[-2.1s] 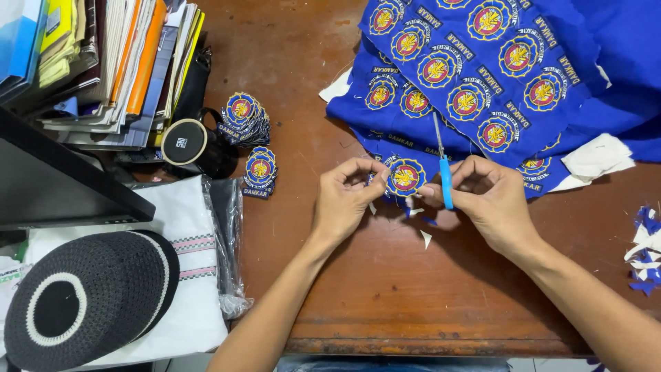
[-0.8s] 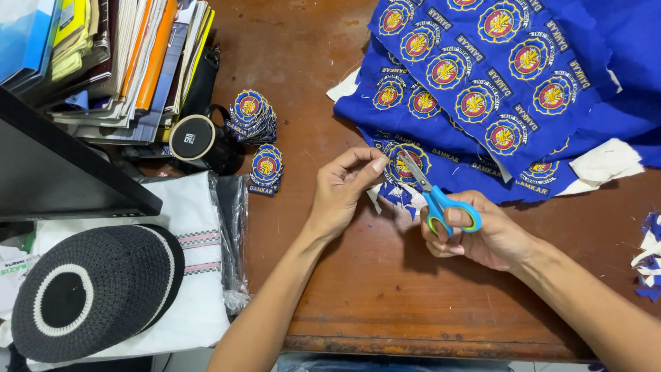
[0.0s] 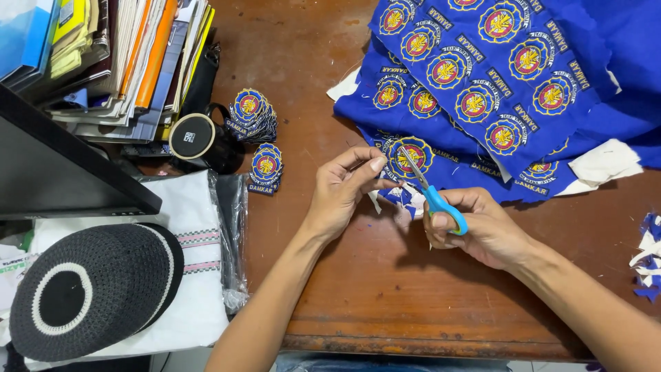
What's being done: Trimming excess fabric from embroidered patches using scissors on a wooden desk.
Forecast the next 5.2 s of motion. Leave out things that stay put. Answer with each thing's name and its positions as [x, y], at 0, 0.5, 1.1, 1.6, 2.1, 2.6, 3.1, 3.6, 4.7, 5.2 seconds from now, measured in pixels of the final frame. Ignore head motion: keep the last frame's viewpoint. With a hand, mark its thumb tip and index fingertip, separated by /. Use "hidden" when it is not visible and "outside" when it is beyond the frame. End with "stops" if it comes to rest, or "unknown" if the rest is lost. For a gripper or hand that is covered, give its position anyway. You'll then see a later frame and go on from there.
blue-handled scissors: [430, 192] [452, 183] [485, 142] [458, 161] [445, 174] [436, 192] [422, 202] [421, 203] [420, 205] [437, 194]
embroidered DAMKAR patch: [409, 159] [407, 160] [447, 156] [426, 180] [419, 194] [394, 181] [389, 179] stops
left hand: [383, 160]/[385, 157] [382, 159]/[386, 157] [386, 173]/[392, 173] [394, 183]/[391, 152] [410, 180]/[414, 178] [383, 161]/[388, 161] [374, 159]/[379, 158] [374, 160]/[381, 160] [380, 164]/[387, 164] [374, 160]/[381, 159]
right hand: [428, 221]/[439, 230] [438, 220]/[463, 224] [460, 168]/[498, 184] [439, 188]/[468, 196] [430, 201]/[456, 210] [437, 218]/[445, 238] [440, 201]/[433, 248] [439, 204]/[436, 249] [435, 210]/[436, 251] [440, 215]/[443, 239]

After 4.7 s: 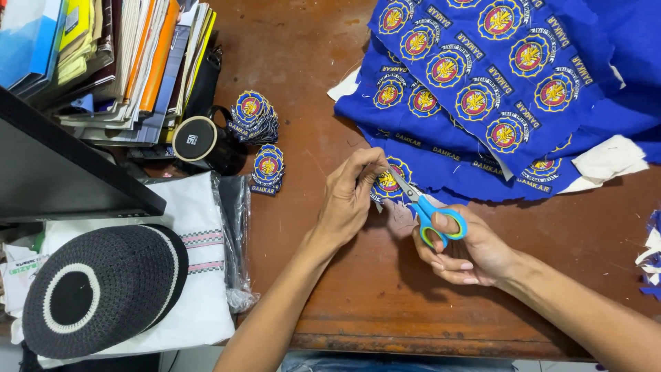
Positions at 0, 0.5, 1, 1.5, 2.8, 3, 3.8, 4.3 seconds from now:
blue-handled scissors: [421, 205] [438, 193] [460, 157] [470, 153] [436, 170] [435, 166] [436, 210] [440, 211]
embroidered DAMKAR patch: [388, 179] [388, 177] [423, 177] [430, 172] [384, 169] [382, 166] [391, 172] [390, 175]
left hand: [381, 164]/[387, 164] [375, 160]/[381, 159] [371, 154]/[373, 157] [394, 184]/[388, 164] [373, 164]/[378, 160] [373, 163]/[377, 154] [388, 175]/[387, 155] [392, 179]/[390, 156]
right hand: [436, 209]/[437, 250] [441, 215]/[445, 238] [441, 184]/[468, 197] [443, 178]/[473, 192] [441, 198]/[456, 193] [443, 189]/[452, 176] [448, 234]/[447, 249] [462, 232]/[451, 253]

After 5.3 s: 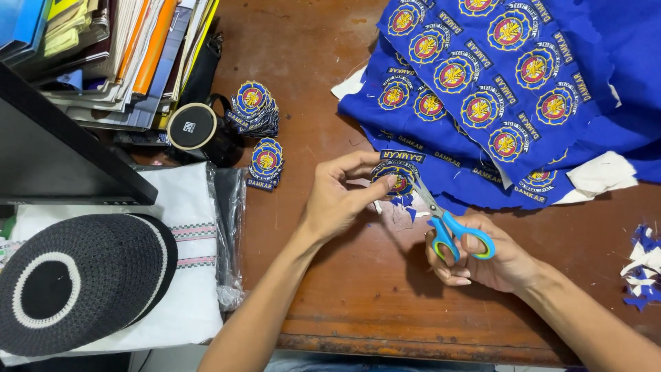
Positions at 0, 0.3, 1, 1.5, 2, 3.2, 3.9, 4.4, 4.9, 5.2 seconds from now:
blue-handled scissors: [439, 216] [439, 215] [435, 213] [433, 215] [430, 213] [460, 203] [465, 182] [454, 192] [461, 185] [462, 186]
embroidered DAMKAR patch: [396, 177] [397, 178] [399, 178] [396, 178] [397, 179] [405, 179] [430, 195] [429, 188] [428, 196] [425, 199]
left hand: [395, 180]/[393, 158] [393, 182]/[392, 160] [393, 179]/[392, 160] [396, 180]/[393, 160] [397, 181]/[398, 162] [400, 183]/[399, 171] [432, 195]/[414, 180] [437, 202]/[444, 198] [431, 200]/[428, 196] [429, 198]/[425, 184]
right hand: [464, 236]/[448, 262] [465, 234]/[446, 260] [451, 237]/[434, 253] [451, 240]/[435, 255] [443, 241]/[432, 251] [450, 235]/[442, 236] [451, 206]/[473, 215] [455, 216]/[473, 218] stops

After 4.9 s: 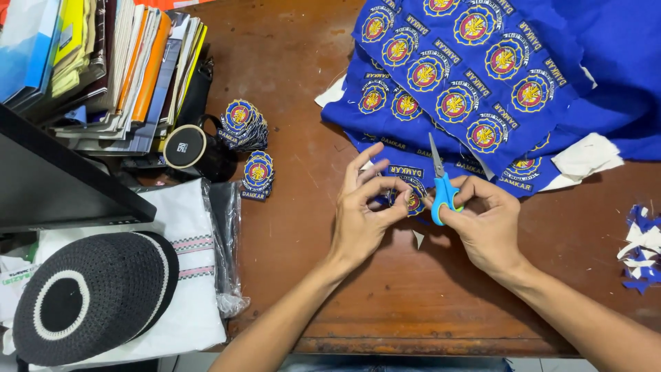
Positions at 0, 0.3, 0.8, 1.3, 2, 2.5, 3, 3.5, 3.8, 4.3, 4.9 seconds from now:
blue-handled scissors: [441, 180] [441, 181] [417, 208] [419, 207] [417, 207] [417, 206] [418, 204] [451, 180] [456, 176] [447, 187] [443, 193]
embroidered DAMKAR patch: [407, 193] [407, 196] [380, 177] [381, 175] [381, 176] [382, 175] [382, 174] [394, 182] [414, 196] [409, 192] [398, 186]
left hand: [406, 197]/[404, 193] [410, 195]/[406, 182] [379, 177]/[377, 168] [381, 176]/[380, 170] [380, 175]/[380, 169] [381, 175]/[380, 169] [382, 175]/[381, 170] [391, 181]/[389, 171] [414, 197]/[413, 186] [416, 197]/[409, 191] [395, 188]/[392, 179]
right hand: [435, 208]/[450, 210] [436, 207]/[453, 212] [429, 228]/[436, 254] [433, 223]/[439, 252] [428, 225]/[434, 250] [425, 226]/[433, 248] [425, 223]/[435, 247] [429, 204]/[450, 221] [436, 202]/[463, 215] [439, 214]/[459, 222] [433, 219]/[448, 236]

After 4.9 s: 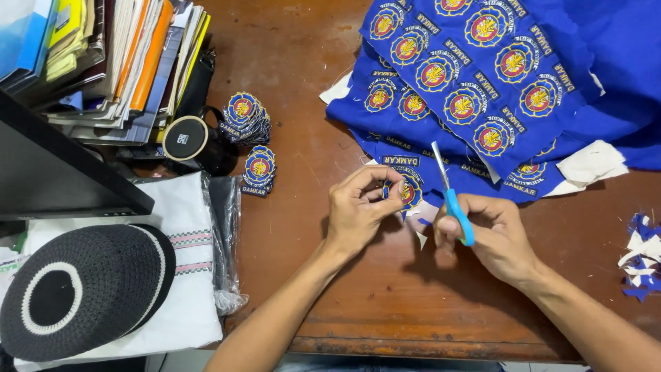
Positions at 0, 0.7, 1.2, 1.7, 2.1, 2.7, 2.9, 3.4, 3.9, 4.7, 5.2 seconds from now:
blue-handled scissors: [449, 194] [427, 210] [424, 208] [445, 198] [467, 170] [471, 169] [461, 175] [429, 206] [424, 211] stops
embroidered DAMKAR patch: [403, 186] [388, 176] [388, 176] [392, 179] [424, 189] [425, 188] [414, 186] [385, 177] stops
left hand: [400, 187]/[397, 178] [391, 178]/[388, 173] [390, 177]/[388, 172] [391, 178]/[389, 172] [408, 195]/[406, 186] [406, 202]/[404, 180] [410, 188]/[405, 173] [380, 180]/[378, 162] [387, 181]/[389, 163] [377, 176]/[381, 167] [391, 173]/[392, 168]
right hand: [438, 220]/[453, 237] [439, 230]/[446, 256] [429, 235]/[443, 253] [431, 227]/[453, 241] [449, 194]/[476, 211] [449, 193]/[474, 210] [437, 199]/[461, 214] [428, 241]/[445, 239] [429, 242]/[440, 248] [427, 237]/[438, 249] [423, 236]/[430, 245]

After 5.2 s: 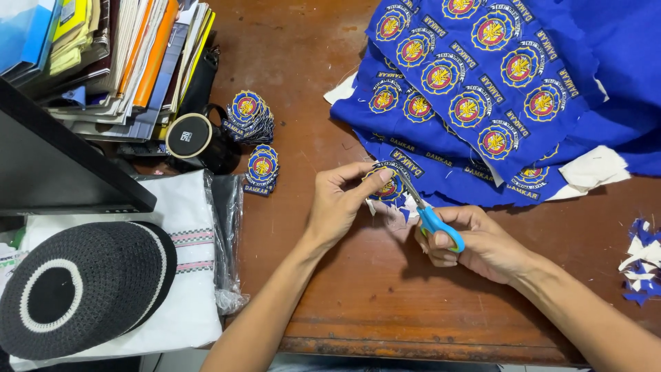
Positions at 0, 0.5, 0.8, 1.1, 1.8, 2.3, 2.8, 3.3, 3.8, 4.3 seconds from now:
blue-handled scissors: [424, 210] [422, 207] [438, 202] [459, 180] [452, 191] [453, 190] [453, 188] [447, 195] [452, 188] [456, 190]
embroidered DAMKAR patch: [389, 179] [393, 177] [393, 177] [412, 193] [423, 194] [422, 196] [422, 195] [421, 194] [420, 194] [407, 188]
left hand: [397, 175]/[398, 169] [390, 171]/[390, 167] [388, 172]/[388, 169] [411, 188]/[411, 177] [427, 201]/[429, 196] [422, 194]/[422, 195] [428, 201]/[423, 189] [423, 201]/[424, 198] [419, 197]/[419, 190] [405, 183]/[404, 177]
right hand: [428, 238]/[434, 247] [421, 236]/[431, 240] [428, 233]/[444, 235] [441, 206]/[461, 212] [454, 217]/[473, 220] [454, 215]/[469, 219] [454, 215]/[470, 218] [450, 216]/[466, 218] [451, 217]/[467, 219] [445, 217]/[456, 233]

